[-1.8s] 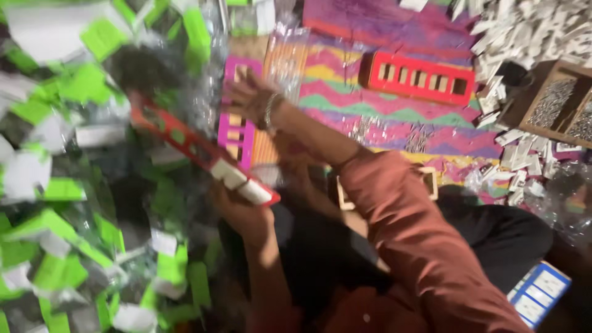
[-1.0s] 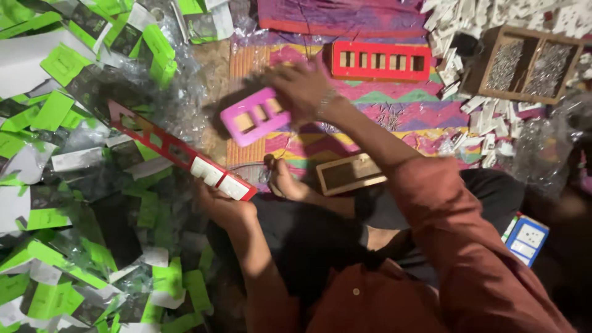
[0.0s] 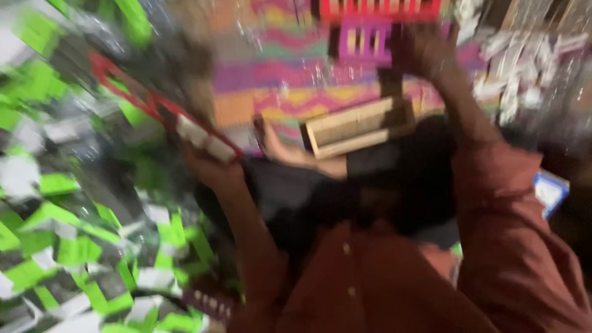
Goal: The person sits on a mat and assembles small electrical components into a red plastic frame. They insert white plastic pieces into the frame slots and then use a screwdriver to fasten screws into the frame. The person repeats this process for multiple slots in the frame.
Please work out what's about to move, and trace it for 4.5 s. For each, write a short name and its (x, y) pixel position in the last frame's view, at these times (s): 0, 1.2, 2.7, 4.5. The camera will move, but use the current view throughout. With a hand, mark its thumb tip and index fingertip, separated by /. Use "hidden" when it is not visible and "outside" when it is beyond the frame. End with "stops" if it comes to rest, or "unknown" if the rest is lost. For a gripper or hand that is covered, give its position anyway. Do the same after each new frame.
red faceplate with white sockets: (166, 111) (185, 132) (198, 101) (215, 147)
purple slotted switch box: (388, 43) hidden (406, 45) (406, 45)
left hand: (181, 136)/(191, 131) (182, 152)/(199, 141) (202, 128)/(208, 121) (184, 153)/(189, 139)

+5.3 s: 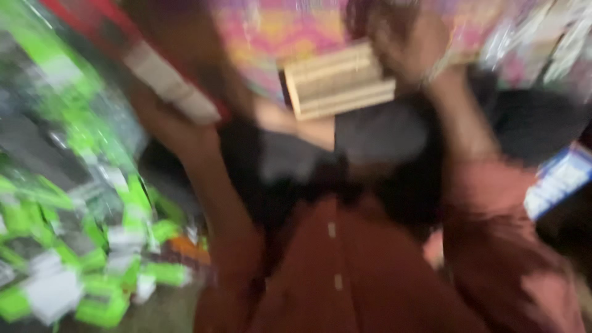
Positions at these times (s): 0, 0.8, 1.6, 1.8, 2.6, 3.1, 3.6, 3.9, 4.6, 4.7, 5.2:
red faceplate with white sockets: (132, 51) (137, 6) (136, 4) (137, 2) (143, 43) (81, 208) (59, 293) (65, 314) (48, 301) (55, 299) (100, 310)
empty open wooden box: (344, 80) (344, 80) (344, 80) (344, 80) (374, 79) outside outside (542, 124) (459, 117) (465, 111) (458, 97)
left hand: (135, 86)/(139, 61) (153, 53)/(155, 47) (148, 50)/(148, 43) (149, 50)/(149, 36) (146, 85)/(157, 71) (115, 234)/(120, 226) (116, 303)/(116, 282) (116, 312)/(120, 298) (112, 295)/(132, 275) (114, 295)/(132, 276) (161, 307)/(178, 296)
right hand: (376, 28)/(377, 13) (377, 6)/outside (365, 20)/outside (355, 76)/(348, 3) (339, 66)/(323, 16) (508, 53)/outside outside (496, 70)/(536, 26) (422, 82)/(472, 38) (427, 78)/(476, 36) (414, 68)/(466, 31)

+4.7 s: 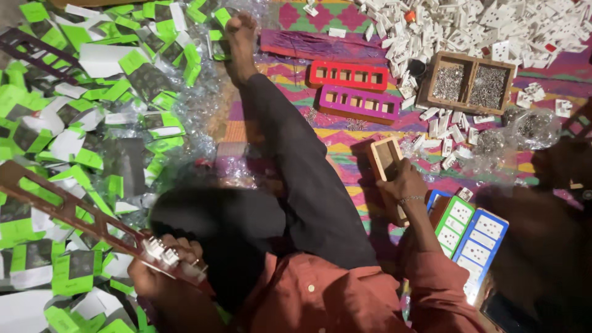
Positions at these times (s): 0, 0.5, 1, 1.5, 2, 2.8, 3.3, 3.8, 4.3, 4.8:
red faceplate with white sockets: (106, 229) (144, 229) (158, 219) (172, 206) (176, 209) (221, 162) (216, 178) (216, 183) (214, 187) (285, 201)
empty open wooden box: (393, 179) (390, 177) (388, 177) (388, 176) (387, 182) (379, 165) stops
left hand: (136, 252)/(157, 240) (172, 258)/(189, 252) (177, 247)/(198, 248) (185, 236)/(198, 233) (187, 249)/(202, 259) (223, 191)/(234, 192) (219, 203)/(231, 203) (220, 212)/(235, 211) (220, 216)/(233, 219) (276, 227)/(287, 229)
right hand: (378, 184)/(400, 162) (371, 182)/(396, 163) (370, 181)/(399, 160) (374, 182)/(402, 162) (371, 185)/(404, 160) (352, 136)/(355, 129) (337, 133)/(334, 123) (363, 178)/(363, 165) (540, 209)/(537, 197) (589, 268)/(575, 244)

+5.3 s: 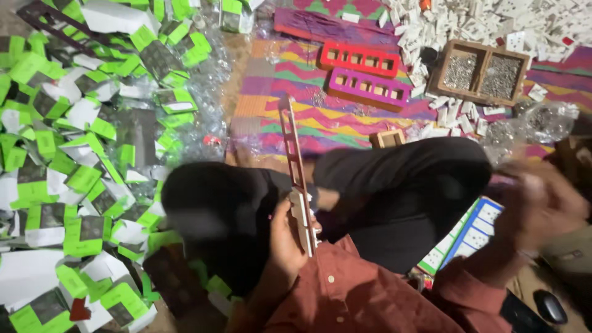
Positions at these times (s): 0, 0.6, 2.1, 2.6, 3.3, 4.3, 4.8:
red faceplate with white sockets: (298, 174) (265, 115) (318, 123) (312, 124) (308, 121) (283, 114) (295, 119)
left hand: (286, 198)/(302, 199) (257, 133)/(273, 133) (309, 141)/(304, 131) (308, 137)/(300, 132) (307, 135)/(299, 129) (287, 126)/(275, 125) (297, 133)/(285, 129)
right hand: (526, 176)/(520, 166) (365, 122)/(368, 113) (364, 126)/(367, 124) (324, 139)/(322, 138) (316, 138)/(316, 135) (314, 129)/(315, 128) (305, 130)/(310, 134)

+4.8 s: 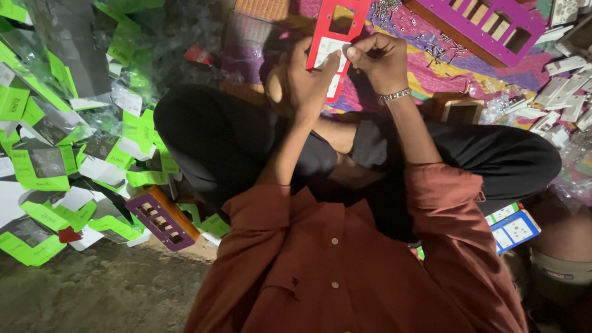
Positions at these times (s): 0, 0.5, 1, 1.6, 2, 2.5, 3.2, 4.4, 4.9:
red faceplate with white sockets: (340, 26) (341, 26) (331, 30) (331, 39) (334, 37) (329, 29) (321, 26) stops
left hand: (337, 54)/(320, 38) (337, 57)/(321, 41) (325, 57)/(325, 52) (317, 57)/(333, 72) (315, 57)/(336, 63) (317, 58)/(338, 56) (308, 44)/(332, 47) (310, 41)/(328, 50) (308, 44)/(332, 46)
right hand: (350, 48)/(354, 53) (346, 49)/(360, 37) (378, 19)/(381, 14) (377, 22)/(381, 22) (345, 52)/(346, 49) (340, 52)/(338, 51) (331, 48)/(328, 44) (331, 51)/(331, 40) (333, 53)/(333, 42)

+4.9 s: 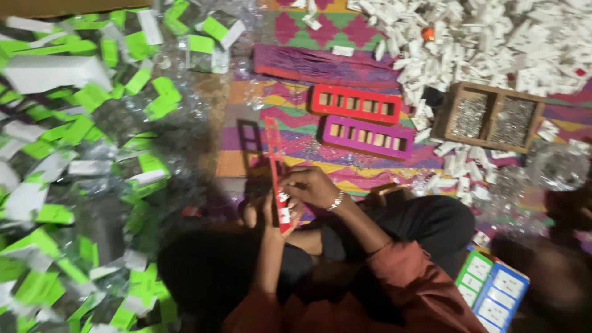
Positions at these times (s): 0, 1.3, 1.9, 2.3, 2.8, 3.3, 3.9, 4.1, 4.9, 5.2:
red faceplate with white sockets: (277, 173) (280, 167) (286, 166) (286, 165) (285, 164) (283, 163) (285, 165) stops
left hand: (272, 189)/(290, 184) (275, 187)/(288, 189) (280, 186)/(294, 189) (280, 185)/(293, 188) (281, 185)/(293, 190) (278, 184)/(290, 188) (281, 186)/(294, 187) (281, 186)/(294, 188) stops
right hand: (284, 191)/(282, 184) (287, 189)/(284, 182) (289, 191)/(287, 184) (289, 190)/(287, 183) (289, 187)/(289, 183) (288, 187)/(286, 182) (289, 188)/(289, 183) (287, 187)/(289, 183) (294, 178)/(293, 176) (294, 179)/(294, 178)

